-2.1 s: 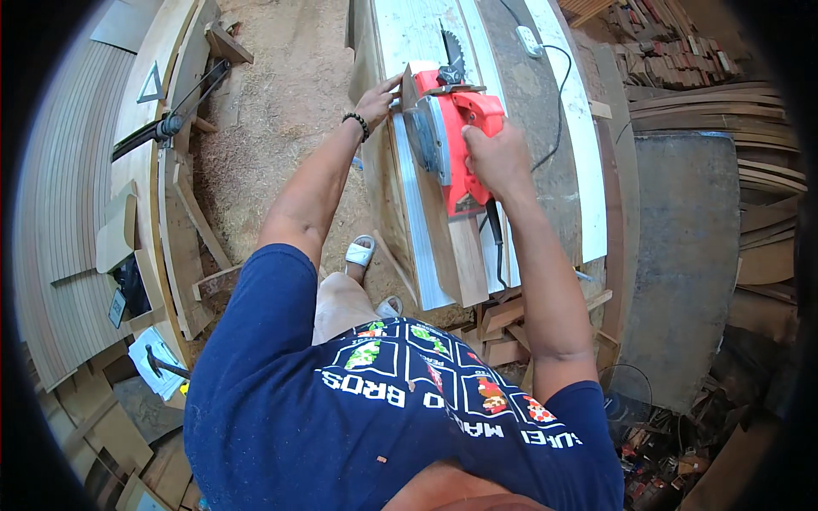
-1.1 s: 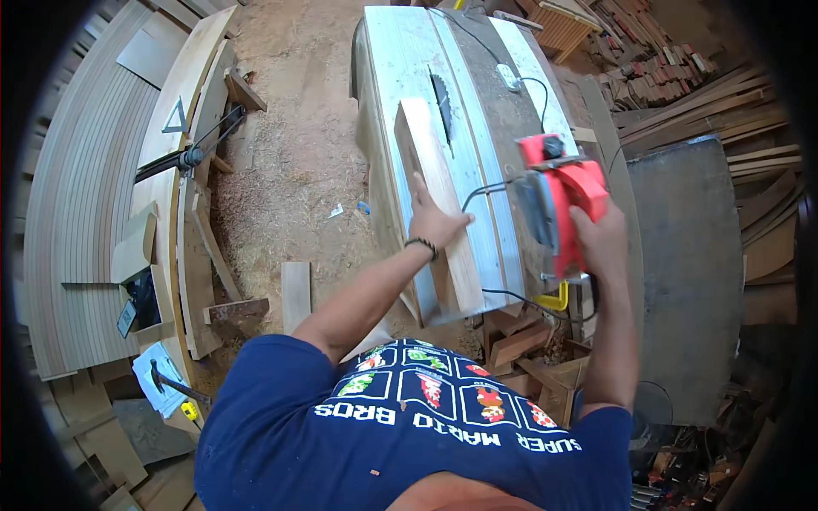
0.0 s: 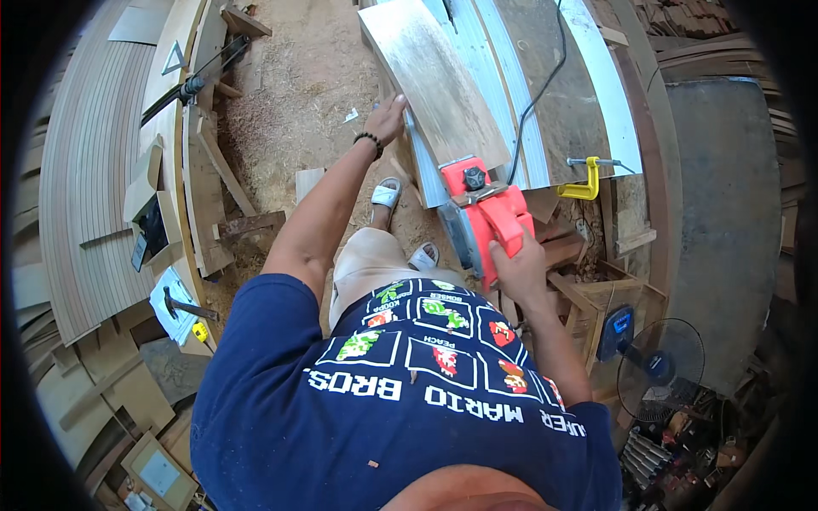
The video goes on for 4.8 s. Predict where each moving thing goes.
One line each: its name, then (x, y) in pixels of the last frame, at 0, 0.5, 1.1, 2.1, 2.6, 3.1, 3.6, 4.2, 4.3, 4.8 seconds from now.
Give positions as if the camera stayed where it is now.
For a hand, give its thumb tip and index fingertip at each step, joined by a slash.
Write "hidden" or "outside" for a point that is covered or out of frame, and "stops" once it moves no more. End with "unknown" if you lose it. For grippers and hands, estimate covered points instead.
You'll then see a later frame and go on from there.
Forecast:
red electric hand planer: (486, 220) (474, 187) (452, 134) (382, 22) (455, 47) (500, 213) (488, 199) (480, 178) (475, 170) (443, 102)
short wooden board: (435, 87) (427, 79) (420, 64) (406, 75) (403, 52) (434, 72) (439, 70) (434, 73) (430, 69) (415, 64)
left hand: (405, 99)/(398, 97) (395, 132)/(406, 119) (368, 49)/(370, 35) (377, 49)/(375, 38) (394, 58)/(384, 33) (447, 155)/(454, 122) (446, 141)/(452, 120) (386, 88)/(393, 74) (385, 89)/(394, 74) (380, 105)/(393, 87)
right hand: (496, 243)/(504, 232) (477, 208)/(489, 196) (461, 152)/(470, 146) (387, 14)/(403, 13) (465, 42)/(476, 44) (503, 240)/(512, 229) (492, 223)/(500, 210) (485, 199)/(494, 189) (480, 190)/(490, 179) (447, 109)/(459, 103)

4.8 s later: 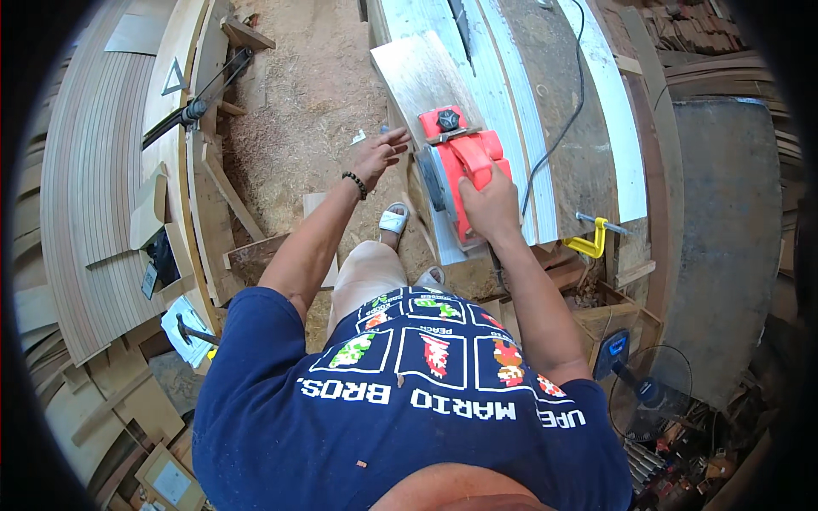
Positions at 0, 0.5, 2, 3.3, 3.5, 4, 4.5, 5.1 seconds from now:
red electric hand planer: (460, 166) (424, 82) (504, 246) (423, 67) (414, 47) (514, 127) (498, 258) (486, 198)
short wooden board: (435, 128) (435, 128) (459, 140) (441, 133) (440, 129) (430, 126) (439, 134) (432, 128)
left hand: (392, 152)/(405, 131) (394, 155)/(407, 137) (411, 124)/(408, 140) (396, 137)/(413, 145) (398, 134)/(414, 144) (399, 126)/(400, 135) (411, 145)/(397, 130) (403, 144)/(392, 132)
right hand: (464, 177)/(476, 166) (425, 79)/(439, 80) (507, 266)/(515, 253) (428, 60)/(441, 61) (416, 36)/(430, 38) (521, 132)/(529, 129) (499, 284)/(508, 272) (486, 216)/(498, 206)

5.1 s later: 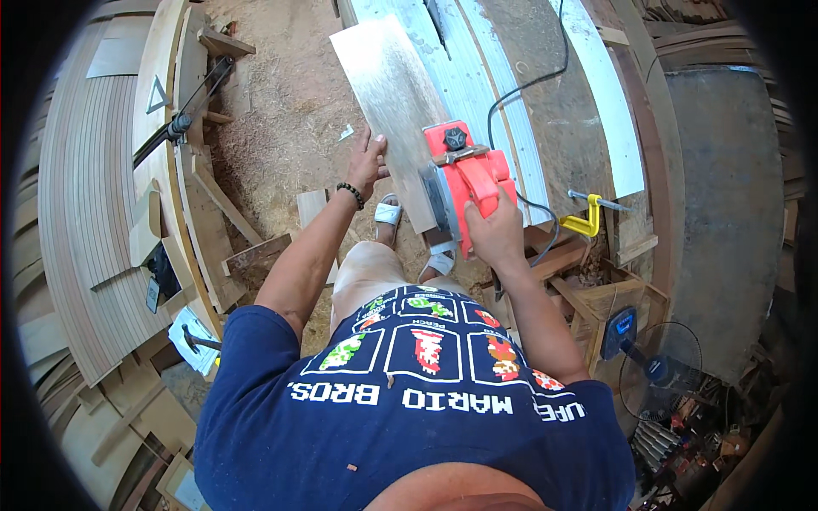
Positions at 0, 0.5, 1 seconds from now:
red electric hand planer: (469, 183) (429, 91) (398, 29)
right hand: (470, 202)/(483, 190) (429, 93)/(445, 91) (395, 17)/(410, 18)

